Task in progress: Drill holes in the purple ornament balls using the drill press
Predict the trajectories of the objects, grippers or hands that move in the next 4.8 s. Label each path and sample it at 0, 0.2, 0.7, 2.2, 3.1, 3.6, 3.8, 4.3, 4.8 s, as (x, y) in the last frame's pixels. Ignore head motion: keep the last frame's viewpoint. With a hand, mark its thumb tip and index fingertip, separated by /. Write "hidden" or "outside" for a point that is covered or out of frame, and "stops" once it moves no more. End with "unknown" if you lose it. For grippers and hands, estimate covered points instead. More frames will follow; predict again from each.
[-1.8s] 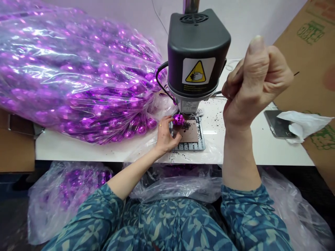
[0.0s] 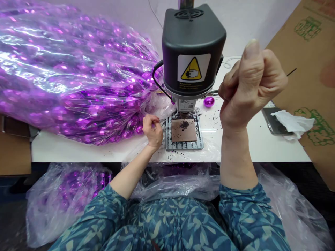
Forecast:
drill press lever with red knob: (216, 93) (221, 92) (236, 89) (231, 61) (231, 63) (228, 67) (226, 70) (217, 93) (216, 97)
purple ornament ball: (209, 102) (209, 102) (209, 102) (167, 142) (176, 122) (183, 126) stops
left hand: (158, 121)/(160, 124) (184, 155)/(180, 154) (166, 149)/(169, 155) (162, 132)/(168, 131) (178, 125)/(176, 115) (186, 133)/(184, 120) stops
right hand: (254, 41)/(235, 84) (259, 41)/(237, 87) (299, 6)/(236, 74) (194, 144)/(194, 134) outside/(228, 33) outside/(232, 35) outside/(232, 34) (253, 49)/(229, 98) (241, 84)/(227, 116)

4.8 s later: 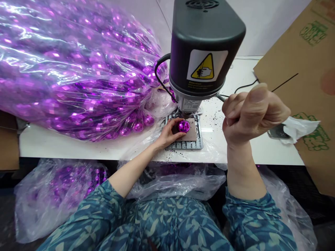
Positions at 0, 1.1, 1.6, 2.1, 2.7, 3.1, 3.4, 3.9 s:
drill press lever with red knob: (222, 98) (228, 86) (230, 84) (232, 83) (228, 86) (227, 87) (226, 88) (222, 98)
purple ornament ball: (184, 126) (180, 129) (161, 174) hidden hidden hidden hidden hidden
purple ornament ball: hidden hidden (173, 94) (172, 98) (180, 119) (183, 124) stops
left hand: (187, 134)/(183, 121) (186, 135)/(179, 123) (168, 115)/(171, 114) (177, 104)/(175, 97) (179, 117)/(178, 113) (185, 127)/(183, 118) (186, 132)/(184, 121) (186, 132)/(184, 121)
right hand: (258, 88)/(233, 120) (272, 2)/(250, 61) outside/(246, 61) outside/(241, 65) unknown

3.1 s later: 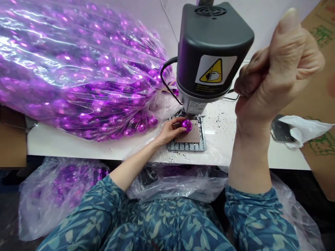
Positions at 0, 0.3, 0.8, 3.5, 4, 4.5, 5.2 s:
drill press lever with red knob: (233, 91) (232, 92) (228, 101) (233, 88) (232, 92) (231, 96) (233, 95)
purple ornament ball: hidden hidden hidden hidden (168, 109) (172, 125) (186, 127)

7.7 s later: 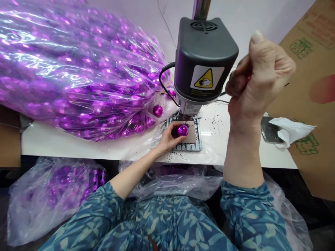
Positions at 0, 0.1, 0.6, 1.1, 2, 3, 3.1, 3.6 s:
drill press lever with red knob: (225, 93) (224, 93) (223, 91) (224, 92) (226, 95) (221, 102) (220, 104) (219, 107)
purple ornament ball: (182, 130) (180, 139) hidden hidden hidden hidden hidden hidden
purple ornament ball: (158, 111) (158, 111) (158, 109) (168, 118) (181, 126) (185, 129) stops
left hand: (187, 136)/(182, 125) (186, 146)/(181, 134) (163, 115)/(164, 111) (164, 112)/(169, 112) (182, 127)/(180, 120) (186, 136)/(185, 123) stops
right hand: (286, 12)/(240, 74) (274, 10)/(240, 73) (269, 21)/(236, 73) (271, 16)/(239, 73) (298, 36)/(240, 76) (258, 80)/(231, 113) (251, 93)/(231, 120) (237, 114)/(223, 127)

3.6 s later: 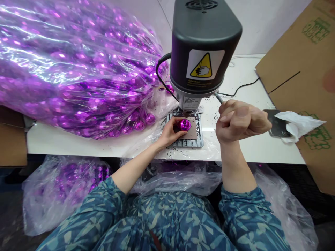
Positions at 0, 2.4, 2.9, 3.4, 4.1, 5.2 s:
drill press lever with red knob: (220, 100) (227, 84) (224, 88) (225, 90) (225, 90) (219, 100)
purple ornament ball: hidden hidden (162, 118) (174, 120) (185, 124) (185, 126)
right hand: (240, 107)/(225, 121) (265, 32)/(239, 80) (275, 27)/(236, 78) (276, 33)/(235, 81) (275, 35)/(238, 83) (237, 111)/(221, 123)

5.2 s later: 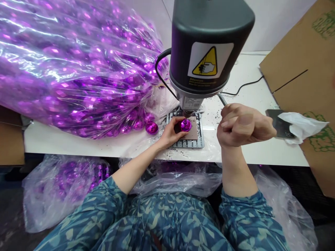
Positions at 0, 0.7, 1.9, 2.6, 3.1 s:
drill press lever with red knob: (223, 100) (231, 82) (231, 84) (231, 85) (227, 93)
purple ornament ball: (152, 128) (152, 128) (169, 129) (186, 126) (185, 125)
left hand: (189, 133)/(184, 120) (188, 138)/(184, 127) (171, 130)/(168, 120) (187, 132)/(184, 119) (190, 133)/(184, 119)
right hand: (242, 114)/(225, 125) outside/(257, 50) unknown

